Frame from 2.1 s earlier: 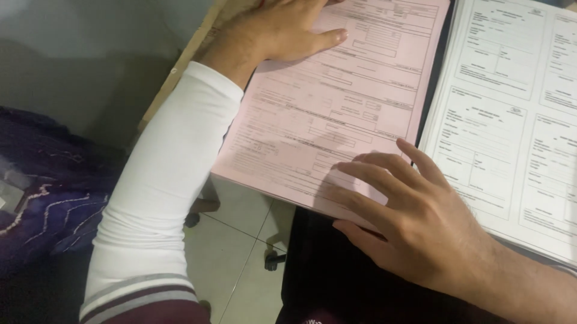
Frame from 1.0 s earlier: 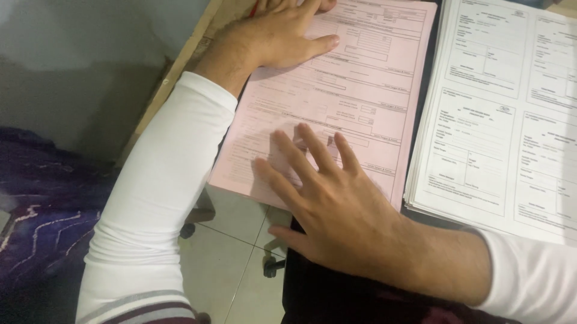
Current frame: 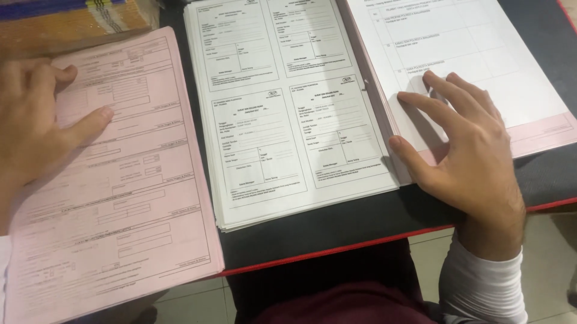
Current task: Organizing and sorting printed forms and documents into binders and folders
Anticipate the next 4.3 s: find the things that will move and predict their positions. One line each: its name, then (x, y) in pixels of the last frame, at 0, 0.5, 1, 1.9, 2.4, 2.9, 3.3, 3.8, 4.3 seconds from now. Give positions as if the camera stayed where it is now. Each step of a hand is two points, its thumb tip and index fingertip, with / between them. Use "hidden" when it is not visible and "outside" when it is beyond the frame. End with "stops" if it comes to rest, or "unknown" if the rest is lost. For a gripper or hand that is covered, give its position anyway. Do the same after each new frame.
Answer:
white sheet with printed table: (451, 45) (450, 59) (450, 51) (419, 55) (281, 84) (283, 77) (280, 76) (279, 78) (275, 83)
left hand: (105, 114)/(67, 74) (270, 115)/(263, 67) (415, 127)/(419, 70) (333, 33)/(339, 74) (213, 140)/(230, 124) (229, 129)/(242, 112) (229, 129)/(240, 104) (223, 161)/(245, 103) (216, 214)/(253, 111)
right hand: (393, 140)/(403, 98) (397, 140)/(408, 101) (416, 135)/(426, 85) (457, 125)/(472, 96) (383, 135)/(352, 133) (371, 139)/(343, 134) (363, 138)/(341, 144) (352, 146)/(339, 148) (349, 146)/(334, 152)

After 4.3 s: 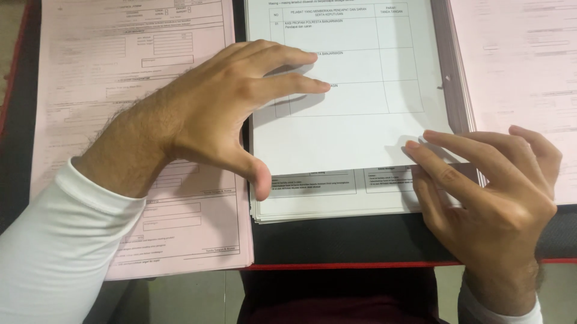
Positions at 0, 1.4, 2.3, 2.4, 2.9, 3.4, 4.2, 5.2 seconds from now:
white sheet with printed table: (343, 59) (343, 60) (385, 34) stops
pink form with faint print: (527, 63) (527, 63) (527, 63) (527, 63) (554, 63) (529, 41) (354, 73) (290, 96)
left hand: (267, 201)/(325, 89) (302, 186)/(318, 95) (301, 180)/(335, 87) (302, 179)/(338, 84) (305, 179)/(344, 85) (311, 172)/(333, 86) (269, 52)/(248, 95) (195, 90)/(197, 96)
right hand: (423, 147)/(409, 152) (355, 137)/(334, 43) (541, 179)/outside (516, 181)/(549, 96) outside outside (337, 192)/(340, 200) (356, 218)/(331, 201)

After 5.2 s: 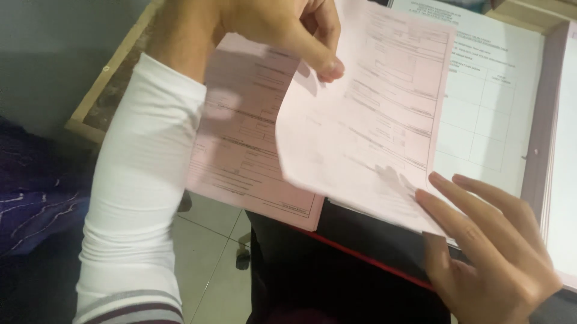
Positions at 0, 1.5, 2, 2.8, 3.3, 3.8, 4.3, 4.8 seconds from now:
pink form with faint print: (365, 112) (272, 88) (274, 80) (279, 81) (284, 70) stops
white signed letter with crest: (568, 180) (568, 180) (568, 180) (568, 180) (568, 180) (568, 180) (568, 180) outside
left hand: (336, 79)/(328, 83) (218, 36)/outside (225, 34)/(217, 4) (301, 173)/(285, 120) (341, 197)/(318, 115) (323, 179)/(278, 100) (534, 142)/(533, 131) (492, 138)/(498, 124)
right hand: (437, 214)/(420, 197) (315, 232)/(327, 197) (320, 227)/(321, 191) (310, 228)/(308, 185) (430, 230)/(430, 169) (561, 227)/outside (535, 237)/(569, 161) (543, 231)/(564, 165)

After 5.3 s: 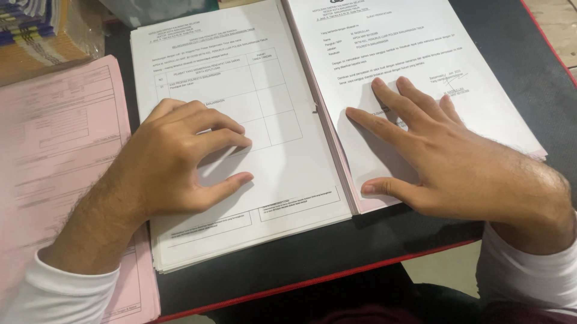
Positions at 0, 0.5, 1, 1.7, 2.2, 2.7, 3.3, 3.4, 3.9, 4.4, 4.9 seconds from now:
white signed letter with crest: (406, 76) (394, 87) (346, 109) (261, 109) (253, 108) (246, 102) (237, 101) (235, 103) (234, 109) stops
left hand: (250, 180)/(244, 150) (258, 179)/(257, 139) (279, 142)/(268, 121) (190, 113)/(174, 96) (219, 98)/(174, 73) (206, 103)/(183, 86) (208, 104)/(189, 93) (207, 105)/(186, 87) (216, 105)/(183, 82) (205, 109)/(175, 89) (202, 108)/(176, 93)
right hand: (364, 191)/(349, 111) (365, 200)/(344, 127) (341, 234)/(293, 165) (349, 240)/(290, 183) (318, 223)/(277, 172) (312, 217)/(276, 159) (308, 187)/(277, 159) (309, 186)/(276, 159) (406, 178)/(364, 60) (398, 188)/(368, 76) (387, 191)/(364, 84)

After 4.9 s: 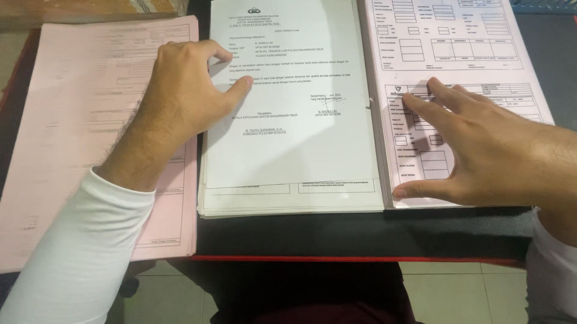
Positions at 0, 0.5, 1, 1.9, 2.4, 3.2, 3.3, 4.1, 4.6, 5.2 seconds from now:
pink docket form: (453, 81) (453, 81) (453, 81) (460, 128) (463, 128) (468, 110) (469, 112) (439, 126) (325, 136) (297, 125)
left hand: (251, 81)/(230, 61) (258, 99)/(237, 81) (268, 121)/(242, 92) (278, 140)/(251, 108) (289, 151)/(259, 123) (292, 134)/(261, 111) (292, 135)/(261, 110) (340, 107)/(313, 87) (277, 125)/(279, 107) (249, 95)/(262, 93)
right hand: (401, 200)/(406, 95) (396, 218)/(406, 116) (407, 234)/(414, 131) (414, 241)/(416, 150) (420, 242)/(416, 171) (421, 222)/(419, 130) (422, 221)/(416, 131) (404, 192)/(404, 183) (303, 273)/(303, 231) (343, 240)/(334, 228)

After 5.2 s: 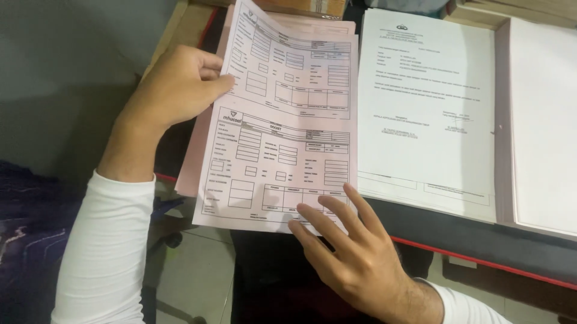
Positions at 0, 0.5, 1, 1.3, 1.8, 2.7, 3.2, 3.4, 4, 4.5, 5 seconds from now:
pink docket form: (284, 121) (253, 119) (261, 113) (254, 112) (236, 112) (204, 123) stops
blank white sheet: (547, 121) (547, 121) (547, 121) (547, 121) (547, 121) (547, 121) (547, 121) (466, 155) (467, 155) (425, 152) (381, 150)
left hand: (233, 80)/(244, 82) (199, 107)/(183, 49) (210, 109)/(204, 64) (197, 115)/(197, 80) (179, 115)/(178, 79) (90, 113)/(89, 71) (56, 130)/(55, 87) (85, 134)/(58, 68) (280, 179)/(305, 131) (281, 166)/(292, 165) (257, 172)/(275, 174)
right hand: (303, 237)/(296, 225) (258, 244)/(272, 176) (283, 233)/(296, 174) (283, 231)/(294, 179) (264, 234)/(275, 184) (318, 214)/(336, 178) (387, 233)/(403, 186) (391, 232)/(404, 190) (449, 237)/(428, 211) (331, 239)/(315, 217) (289, 271)/(297, 208)

